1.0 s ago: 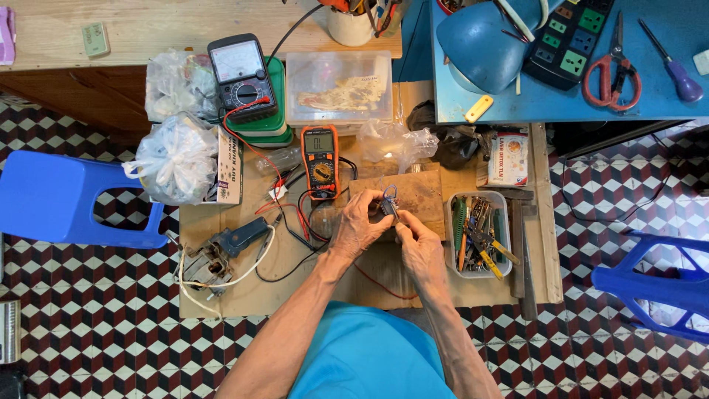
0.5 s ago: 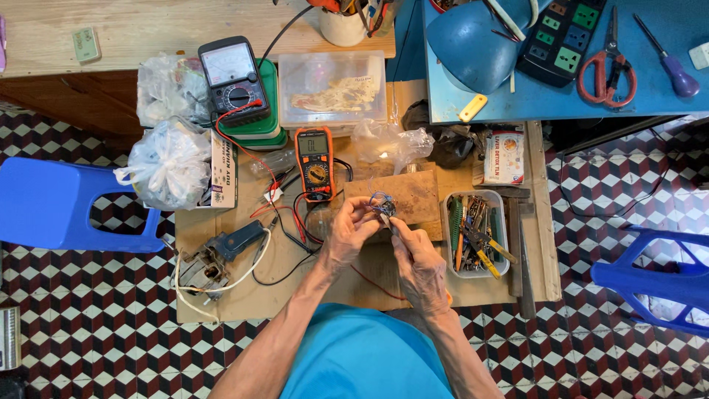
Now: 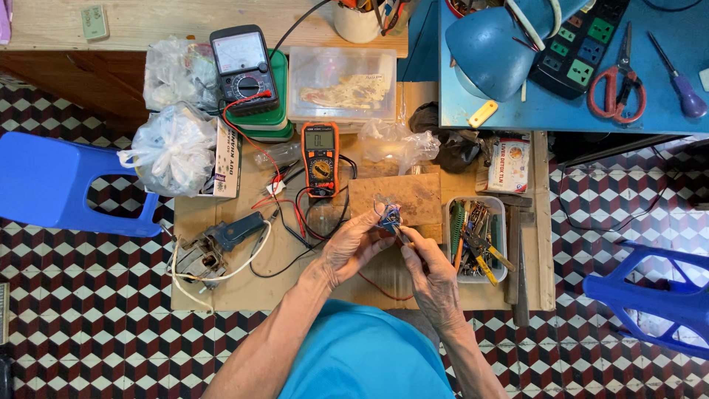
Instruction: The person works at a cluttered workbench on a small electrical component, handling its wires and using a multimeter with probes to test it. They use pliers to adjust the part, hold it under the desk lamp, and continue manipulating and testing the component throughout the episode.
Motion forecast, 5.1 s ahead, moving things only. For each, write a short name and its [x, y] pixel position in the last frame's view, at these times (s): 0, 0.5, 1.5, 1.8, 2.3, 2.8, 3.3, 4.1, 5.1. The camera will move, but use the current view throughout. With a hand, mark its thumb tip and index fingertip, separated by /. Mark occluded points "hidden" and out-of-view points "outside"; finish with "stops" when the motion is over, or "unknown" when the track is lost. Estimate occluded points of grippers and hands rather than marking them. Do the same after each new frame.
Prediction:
small transformer with blue wires: [390, 218] [396, 220] [388, 224] [376, 212] [383, 216] [366, 200] [381, 210] [390, 209] [396, 209]
knife with orange wooden handle: [425, 264] [426, 266] [419, 268] [417, 270] [427, 251] [436, 234] [419, 244] [416, 245] [421, 247]
left hand: [375, 210]/[394, 210] [381, 214]/[395, 207] [374, 215]/[382, 207] [357, 202]/[374, 200] [364, 207]/[382, 203] [349, 192]/[364, 193] [365, 203]/[375, 205] [381, 216]/[381, 202] [384, 216]/[379, 198]
right hand: [404, 252]/[403, 228] [406, 254]/[405, 230] [394, 254]/[398, 224] [398, 256]/[402, 238] [394, 228]/[402, 215] [415, 209]/[412, 215] [389, 223]/[395, 210] [395, 221]/[394, 215] [402, 222]/[401, 217]

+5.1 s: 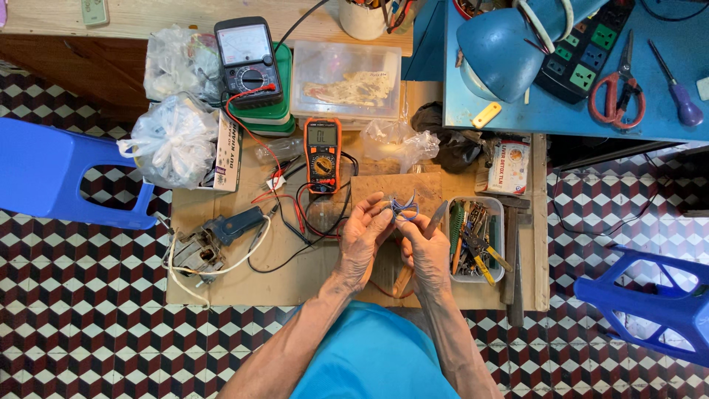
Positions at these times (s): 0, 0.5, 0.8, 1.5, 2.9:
small transformer with blue wires: [397, 208] [375, 199] [369, 211] [365, 211] [375, 203]
knife with orange wooden handle: [421, 247] [427, 270] [450, 258] [424, 244] [434, 242]
left hand: [385, 215]/[381, 197] [362, 197]/[374, 192] [357, 199]/[380, 193] [354, 189]/[380, 209] [360, 181]/[375, 203]
right hand: [402, 222]/[401, 217] [406, 240]/[411, 230] [428, 240]/[423, 218] [408, 240]/[401, 214] [408, 226]/[402, 214]

